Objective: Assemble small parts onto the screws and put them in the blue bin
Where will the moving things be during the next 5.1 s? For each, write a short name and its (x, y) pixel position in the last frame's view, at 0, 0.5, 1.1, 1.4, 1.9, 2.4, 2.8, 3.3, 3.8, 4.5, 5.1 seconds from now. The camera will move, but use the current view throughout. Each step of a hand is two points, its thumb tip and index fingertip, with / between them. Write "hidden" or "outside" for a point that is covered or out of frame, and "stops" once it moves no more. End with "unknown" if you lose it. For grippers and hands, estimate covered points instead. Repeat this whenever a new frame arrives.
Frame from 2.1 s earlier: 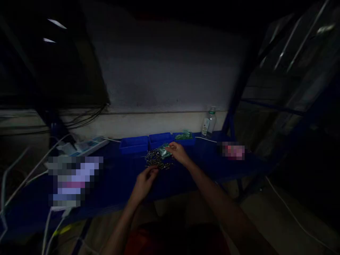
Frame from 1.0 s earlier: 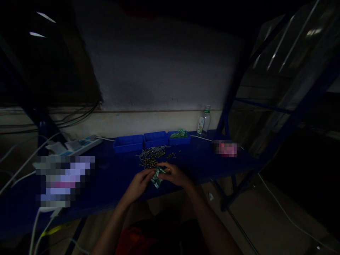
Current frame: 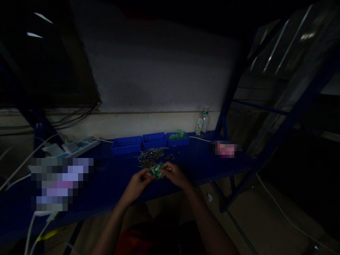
small green plastic bag: (157, 171) (157, 170) (156, 171) (156, 170) (155, 172) (155, 172) (158, 170) (156, 169) (155, 170) (178, 135) (179, 135)
left hand: (155, 176)/(154, 177) (152, 172)/(152, 176) (154, 174)/(153, 176) (152, 172)/(152, 176) (148, 170)/(150, 170) (152, 175)/(151, 175) (153, 174)/(156, 170) (151, 172)/(151, 172) (151, 173)/(150, 166) (150, 172)/(152, 171) (151, 176)/(155, 174)
right hand: (161, 171)/(162, 171) (160, 172)/(162, 173) (160, 172)/(162, 174) (160, 171)/(162, 172) (167, 163)/(160, 170) (161, 171)/(161, 170) (159, 175)/(158, 172) (163, 170)/(163, 173) (161, 172)/(161, 162) (178, 136)/(176, 135) (179, 155)/(176, 152)

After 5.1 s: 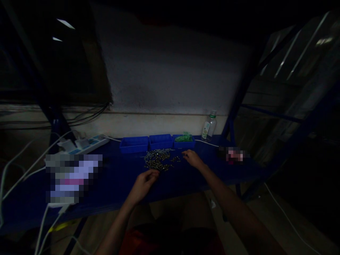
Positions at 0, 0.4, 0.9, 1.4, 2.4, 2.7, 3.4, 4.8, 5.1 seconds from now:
left hand: (158, 176)/(161, 174) (159, 176)/(162, 175) (161, 176)/(164, 177) (162, 178)/(165, 178) (160, 177)/(163, 176) (162, 179)/(163, 179) (161, 181)/(164, 181) (160, 178)/(162, 179) (160, 179)/(162, 178)
right hand: (185, 157)/(182, 154) (184, 161)/(182, 161) (163, 178)/(163, 177) (166, 178)/(165, 177) (164, 178)/(163, 176) (163, 180)/(163, 178) (166, 179)/(164, 176) stops

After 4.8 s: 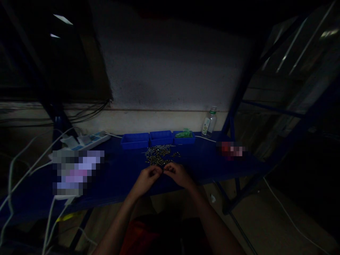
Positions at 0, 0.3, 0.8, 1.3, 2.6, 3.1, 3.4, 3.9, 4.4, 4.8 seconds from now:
small metal screw: (163, 170) (162, 170) (162, 169) (137, 139) hidden hidden hidden hidden hidden hidden
small metal screw: hidden hidden hidden hidden (152, 162) (153, 163) (163, 167) stops
left hand: (160, 172)/(162, 173) (160, 173)/(162, 173) (161, 171)/(163, 172) (139, 138)/(138, 138) (154, 165)/(153, 166) (155, 165)/(154, 166) (165, 171)/(166, 171) stops

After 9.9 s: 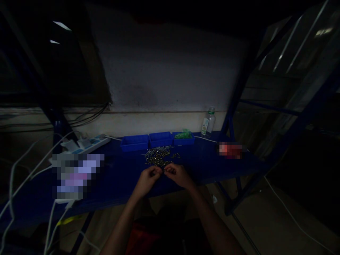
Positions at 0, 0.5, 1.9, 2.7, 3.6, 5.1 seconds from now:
small metal screw: hidden hidden hidden hidden (146, 163) (163, 169)
left hand: (160, 173)/(162, 174) (160, 175)/(162, 175) (142, 145)/(139, 146) (138, 150)/(138, 150) (147, 167)/(148, 168) (164, 170)/(163, 170)

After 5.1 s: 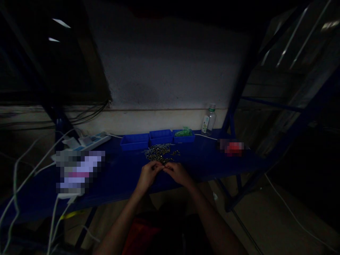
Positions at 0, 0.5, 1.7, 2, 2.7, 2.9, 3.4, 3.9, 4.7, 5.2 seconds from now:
small metal screw: (163, 166) (165, 164) (164, 165) (163, 165) (164, 166) (164, 166) (164, 166) (164, 166) (164, 165) (147, 153)
left hand: (165, 166)/(164, 167) (165, 167)/(166, 166) (164, 167)/(165, 168) (163, 166)/(164, 168) (165, 168)/(166, 170) (165, 168)/(165, 170) (163, 167)/(165, 168) (165, 168)/(167, 170) (162, 167)/(164, 168) (147, 154)/(148, 154)
right hand: (165, 169)/(164, 171) (167, 166)/(165, 168) (167, 167)/(166, 167) (165, 168)/(164, 168) (166, 168)/(165, 166) (166, 167)/(165, 166) (164, 169)/(163, 169) (166, 168)/(165, 167) stops

